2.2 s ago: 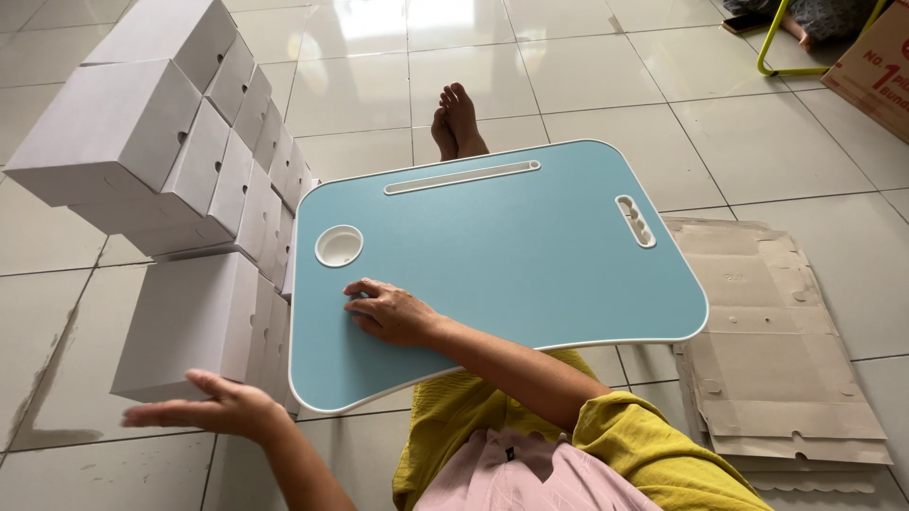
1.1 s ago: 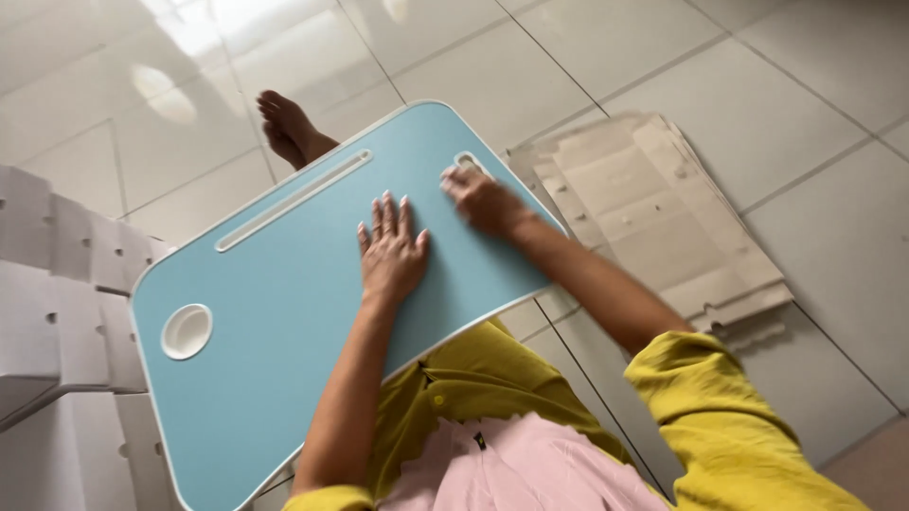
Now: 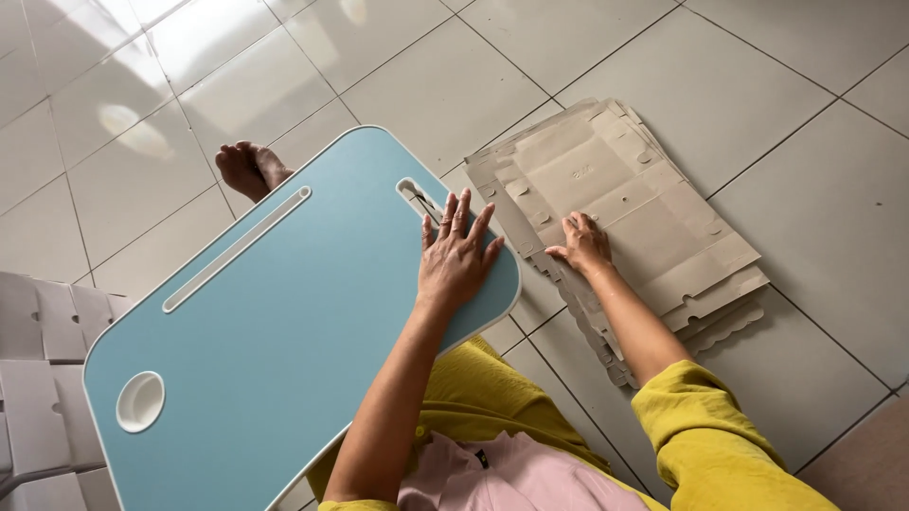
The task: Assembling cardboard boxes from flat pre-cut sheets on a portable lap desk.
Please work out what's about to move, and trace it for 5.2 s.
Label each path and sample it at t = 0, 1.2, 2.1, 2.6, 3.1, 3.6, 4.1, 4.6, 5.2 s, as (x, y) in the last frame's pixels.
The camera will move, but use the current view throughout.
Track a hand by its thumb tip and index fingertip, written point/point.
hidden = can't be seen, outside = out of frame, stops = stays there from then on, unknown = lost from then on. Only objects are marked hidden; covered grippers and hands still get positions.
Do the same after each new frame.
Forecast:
pre-cut cardboard box sheet, beige inside and white outside: (632, 203) (611, 200) (284, 286) (273, 346) (262, 357) (264, 367) (286, 363) (270, 375) (280, 376)
left hand: (502, 241)/(491, 210) (440, 250)/(424, 214) (126, 360)/(153, 326) (174, 439)/(163, 408) (364, 469)/(296, 430) (325, 490)/(312, 467) (405, 443)/(356, 412) (398, 441)/(357, 407) (316, 510)/(280, 476)
right hand: (545, 251)/(561, 222) (591, 212)/(594, 219) (329, 334)/(320, 344) (383, 290)/(346, 299) (397, 457)/(352, 414) (429, 391)/(417, 371) (404, 349)/(392, 334) (348, 497)/(334, 408) (447, 385)/(411, 358)

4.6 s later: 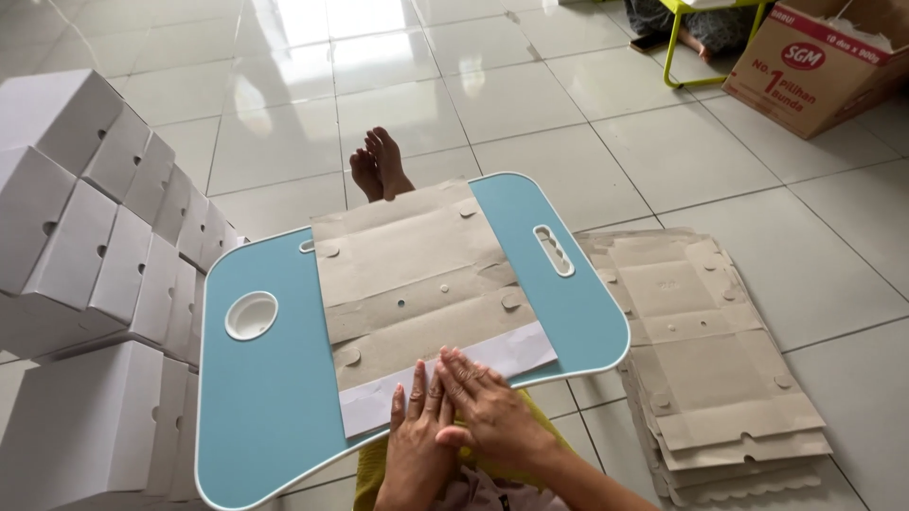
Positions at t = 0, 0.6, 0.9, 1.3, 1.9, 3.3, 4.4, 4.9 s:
left hand: (465, 421)/(450, 373) (368, 450)/(361, 402) (357, 453)/(358, 419) (314, 330)/(296, 297) (436, 322)/(425, 294) (452, 329)/(445, 296) (436, 278)/(418, 254) (375, 291)/(351, 266)
right hand: (439, 434)/(439, 362) (529, 390)/(513, 351) (540, 386)/(526, 369) (496, 262)/(501, 242) (484, 264)/(497, 241) (401, 227)/(411, 225) (426, 266)/(427, 257) (415, 271)/(417, 251)

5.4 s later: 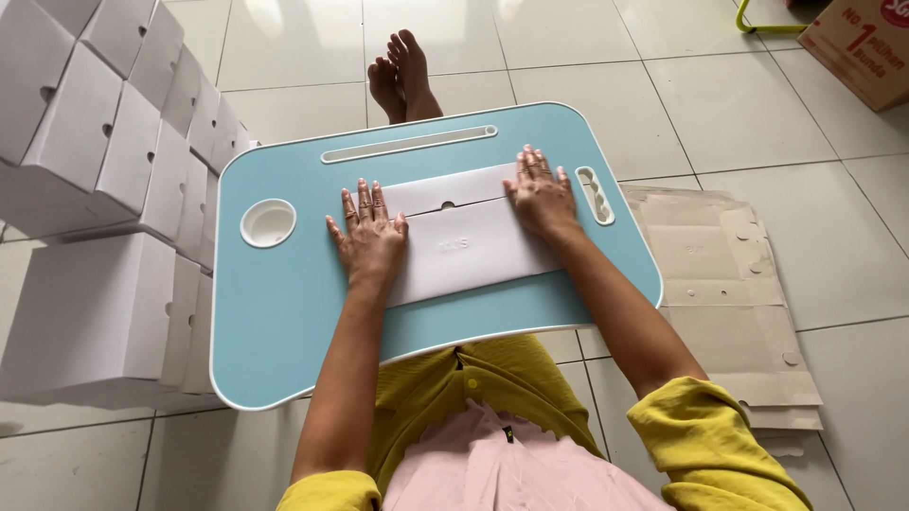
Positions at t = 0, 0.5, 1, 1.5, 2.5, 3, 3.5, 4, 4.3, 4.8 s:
pre-cut cardboard box sheet, beige inside and white outside: (452, 237) (452, 231) (449, 229) (451, 229) (458, 231) (455, 226) (450, 232) (448, 237) (454, 245) (449, 256)
left hand: (401, 216)/(376, 186) (450, 220)/(436, 187) (382, 234)/(371, 195) (390, 223)/(374, 193) (407, 221)/(390, 193) (399, 216)/(386, 189) (407, 228)/(400, 195) (411, 269)/(403, 200) (399, 251)/(397, 223) (403, 339)/(406, 347)
right hand: (500, 183)/(518, 158) (503, 179)/(518, 157) (363, 234)/(370, 208) (491, 188)/(508, 158) (424, 204)/(429, 175) (528, 180)/(533, 155) (496, 209)/(499, 189) (476, 231)/(477, 187) (482, 222)/(481, 196) (528, 316)/(511, 317)

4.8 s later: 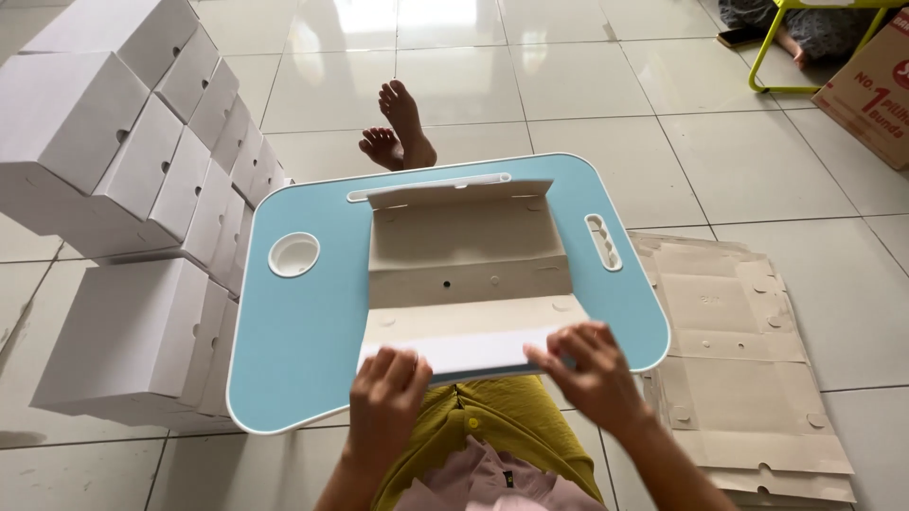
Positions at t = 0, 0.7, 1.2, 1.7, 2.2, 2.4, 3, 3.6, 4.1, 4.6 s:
pre-cut cardboard box sheet, beige inside and white outside: (469, 284) (470, 281) (470, 280) (470, 281) (470, 284) (468, 277) (468, 268) (462, 266) stops
left hand: (420, 361)/(422, 368) (397, 402)/(363, 362) (378, 403)/(386, 393) (390, 392)/(365, 353) (435, 405)/(423, 372) (436, 401)/(439, 391) (462, 416)/(512, 369) (461, 413)/(519, 364) (462, 414)/(518, 361) (498, 409)/(509, 354)
right hand: (542, 347)/(525, 346) (567, 370)/(587, 326) (594, 370)/(595, 331) (583, 361)/(608, 323) (539, 390)/(550, 347) (537, 385)/(525, 373) (574, 364)/(549, 346) (569, 284)/(565, 257) (518, 265)/(534, 228) (487, 284)/(498, 252)

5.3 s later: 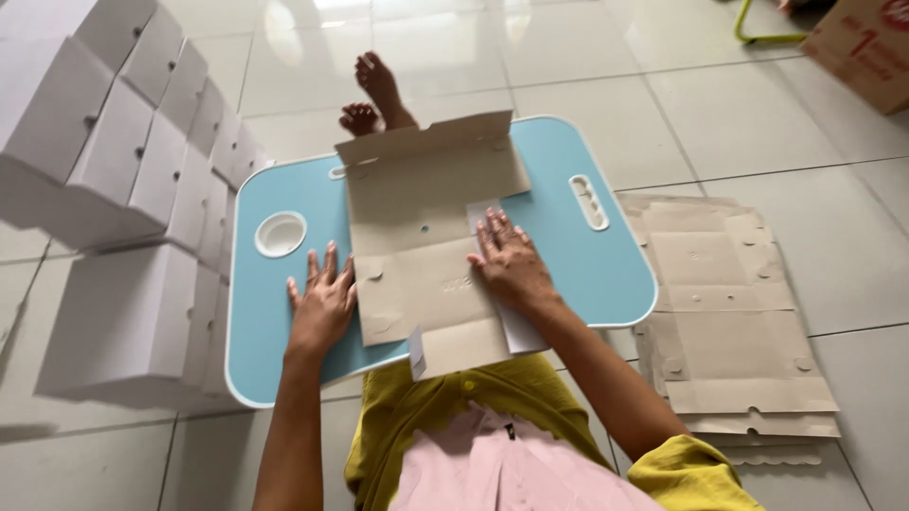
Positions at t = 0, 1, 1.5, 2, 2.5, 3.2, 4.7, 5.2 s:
left hand: (357, 287)/(354, 258) (480, 264)/(477, 231) (494, 267)/(489, 231) (497, 274)/(491, 237) (497, 274)/(489, 237) (332, 184)/(331, 169) (345, 296)/(327, 254) (435, 387)/(434, 373)
right hand: (466, 258)/(479, 224) (475, 251)/(482, 225) (501, 248)/(490, 228) (516, 141)/(505, 133) (465, 165)/(461, 148) (451, 173)/(460, 149) (553, 291)/(544, 229) (531, 367)/(523, 336)

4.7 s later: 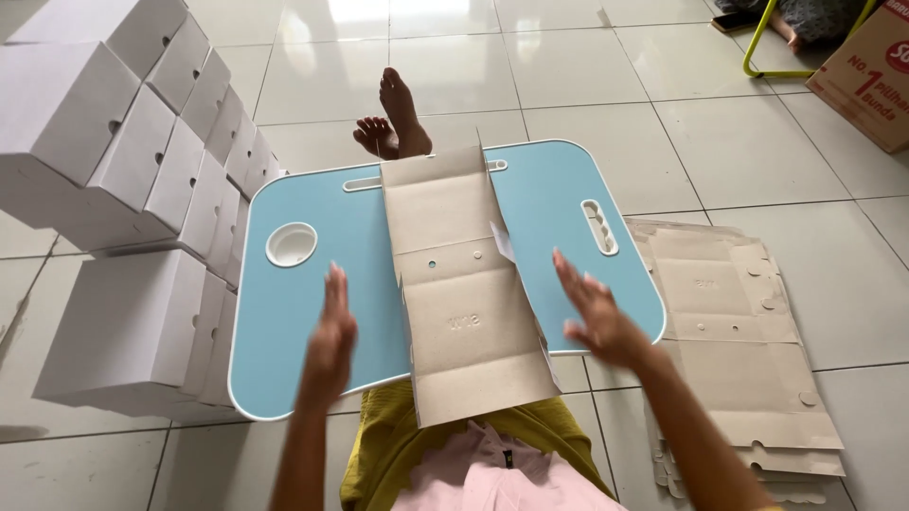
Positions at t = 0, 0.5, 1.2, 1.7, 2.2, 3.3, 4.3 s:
pre-cut cardboard box sheet, beige inside and white outside: (457, 277) (458, 282) (457, 277) (452, 279) (469, 262) (455, 263) (464, 259)
left hand: (354, 320)/(337, 275) (439, 415)/(438, 401) (407, 379)/(407, 358) (383, 361)/(376, 320) (522, 375)/(518, 354) (509, 369)/(513, 348) (480, 343)/(484, 308)
right hand: (564, 324)/(556, 260) (537, 400)/(531, 368) (543, 357)/(541, 343) (533, 347)/(531, 326) (524, 343)/(520, 333) (519, 351)/(516, 327) (542, 342)/(538, 322)

